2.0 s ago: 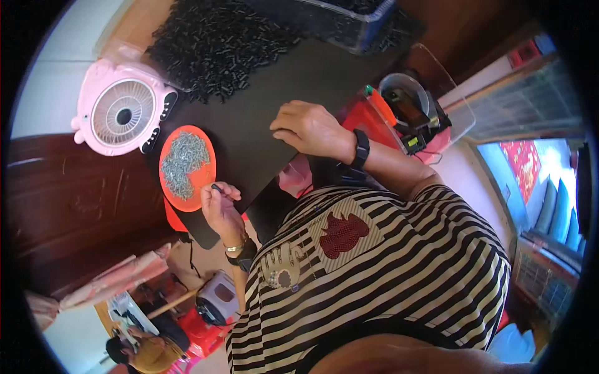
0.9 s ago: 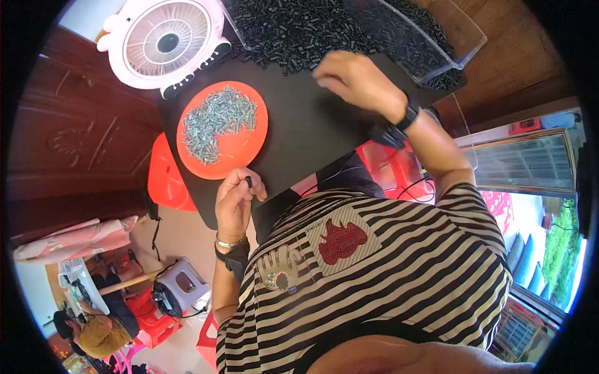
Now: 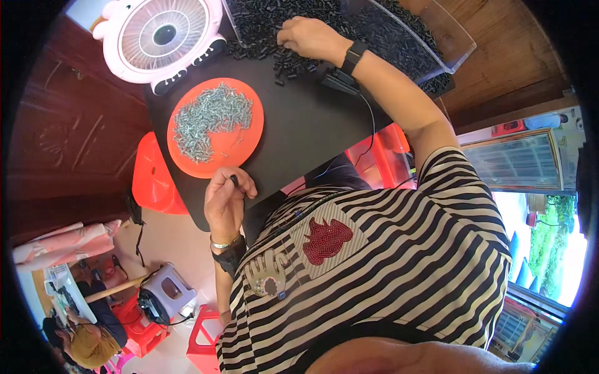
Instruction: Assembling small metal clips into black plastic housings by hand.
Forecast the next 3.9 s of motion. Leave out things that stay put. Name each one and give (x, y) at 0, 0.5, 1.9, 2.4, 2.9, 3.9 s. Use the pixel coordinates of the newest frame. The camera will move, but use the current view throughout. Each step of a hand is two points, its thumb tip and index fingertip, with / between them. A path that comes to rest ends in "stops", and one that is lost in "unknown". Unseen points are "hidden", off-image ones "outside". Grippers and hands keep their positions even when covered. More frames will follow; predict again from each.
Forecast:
right hand: (288, 44)/(284, 42) (272, 95)/(265, 85) (335, 53)/(333, 45) (338, 93)/(344, 86) (334, 60)/(333, 56) (312, 67)/(304, 64)

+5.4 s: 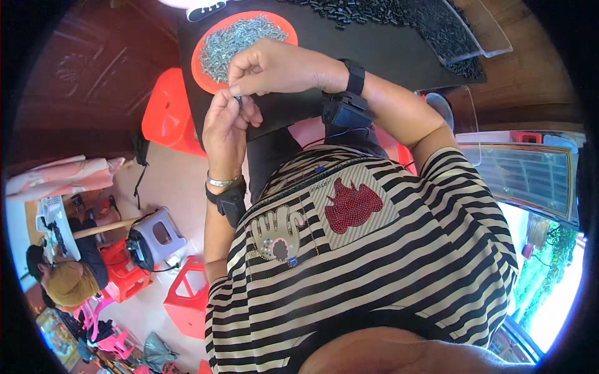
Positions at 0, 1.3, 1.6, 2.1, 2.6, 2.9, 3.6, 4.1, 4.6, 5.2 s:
black plastic housing: (239, 101) (240, 91) (243, 92) (236, 90) (238, 90) (240, 85) (244, 74) (250, 75) (250, 78) (261, 75)
left hand: (229, 100)/(243, 96) (230, 90)/(245, 92) (232, 90)/(247, 94) (223, 90)/(241, 92) (230, 90)/(246, 83) (230, 80)/(249, 78) (234, 73)/(246, 72) (237, 76)/(258, 65) (240, 79)/(255, 68) (253, 75)/(262, 72)
right hand: (233, 93)/(240, 95) (247, 66)/(239, 74) (243, 75)/(242, 85) (228, 75)/(237, 85) (227, 72)/(237, 85) (231, 71)/(240, 77) (249, 89)/(239, 64) (256, 90)/(241, 61) (256, 92)/(246, 65) (269, 88)/(258, 65)

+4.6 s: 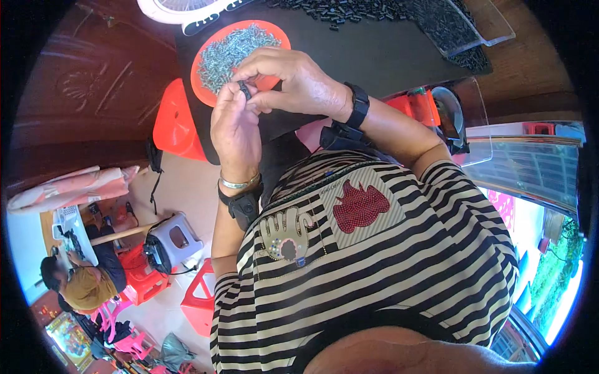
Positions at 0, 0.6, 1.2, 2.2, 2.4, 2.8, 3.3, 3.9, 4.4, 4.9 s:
black plastic housing: (244, 91) (255, 88) (259, 83) hidden hidden hidden hidden hidden hidden hidden
black plastic housing: hidden hidden hidden hidden hidden hidden (274, 63) (239, 103) (226, 76) (217, 57)
left hand: (235, 94)/(249, 80) (246, 89)/(256, 83) (251, 83)/(258, 83) (235, 90)/(250, 86) (239, 95)/(252, 93) (252, 90)/(268, 92) (254, 80)/(268, 78) (232, 105)/(249, 95) (186, 68)/(193, 57) (209, 57)/(217, 55)
right hand: (251, 104)/(239, 79) (264, 99)/(249, 79) (264, 89)/(256, 71) outside (337, 19)/(332, 15) (328, 30)/(324, 24) (282, 70)/(272, 60) (245, 110)/(236, 100) (240, 54)/(237, 21) (240, 69)/(227, 56)

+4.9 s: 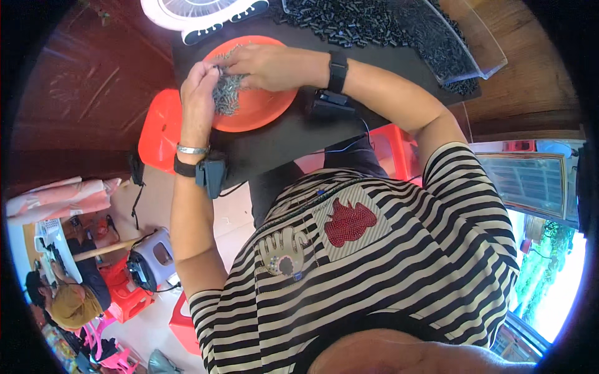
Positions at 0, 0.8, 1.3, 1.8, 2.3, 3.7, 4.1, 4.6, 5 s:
black plastic housing: (220, 71) (225, 121) (242, 118) (256, 121) (250, 105) (216, 117) (216, 124) (222, 124) (253, 111)
left hand: (212, 70)/(220, 69) (216, 121)/(229, 122) (234, 118)/(247, 122) (250, 117)/(260, 115) (242, 103)/(256, 105) (207, 117)/(221, 118) (206, 124)/(221, 123) (213, 124)/(227, 126) (244, 122)/(251, 117)
right hand: (244, 87)/(230, 71) (263, 90)/(262, 86) (242, 82)/(241, 85) (252, 119)/(254, 121) (255, 97)/(253, 96) (280, 15)/(284, 13) (281, 31)/(281, 28) (316, 18)/(316, 16) (350, 47)/(343, 37)

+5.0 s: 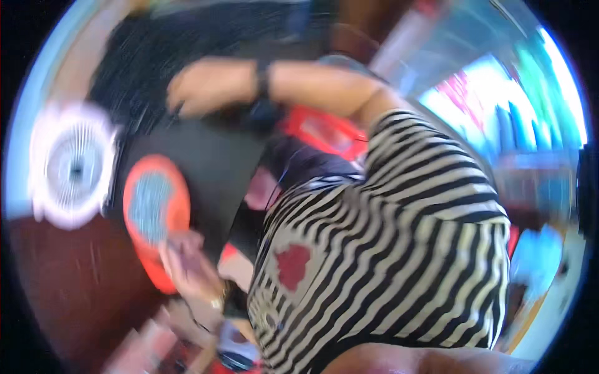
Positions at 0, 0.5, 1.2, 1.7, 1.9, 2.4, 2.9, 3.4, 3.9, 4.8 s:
black plastic housing: (170, 240) (180, 209) (205, 240) (200, 255) (202, 251) (201, 254) stops
left hand: (171, 253)/(173, 242) (183, 208)/(192, 211) (200, 242)/(209, 242) (195, 259)/(204, 257) stops
right hand: (187, 113)/(178, 107) (212, 127)/(210, 119) (222, 127)/(218, 119) (225, 74)/(219, 71) (211, 94)/(201, 93) (187, 80)/(180, 82) (187, 86)/(181, 92) (174, 117)/(168, 116) (182, 97)/(176, 97) (255, 104)/(253, 96)

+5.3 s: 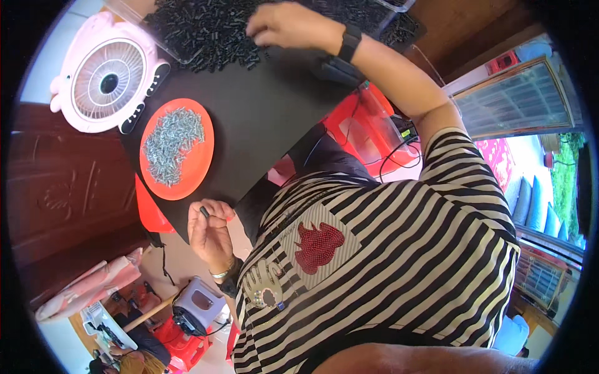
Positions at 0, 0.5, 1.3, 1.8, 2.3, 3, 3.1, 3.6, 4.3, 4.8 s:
black plastic housing: (204, 212) (204, 215) (205, 219) (205, 220) (206, 219) (204, 219) (203, 221) (205, 221) (203, 208) (185, 174)
left hand: (200, 214)/(208, 212) (196, 218)/(210, 215) (198, 223)/(212, 221) (199, 222)/(211, 220) (198, 221)/(212, 221) (198, 221)/(212, 221) (196, 223)/(212, 222) (197, 224)/(213, 223) (194, 211)/(207, 208) (174, 179)/(191, 172)
right hand: (260, 35)/(254, 29) (259, 62)/(252, 61) (223, 32)/(224, 28) (244, 36)/(240, 34) (243, 53)/(241, 49) (227, 45)/(226, 43) (229, 42)/(227, 40) (241, 53)/(239, 52) (212, 70)/(206, 73) (173, 144)/(175, 147)

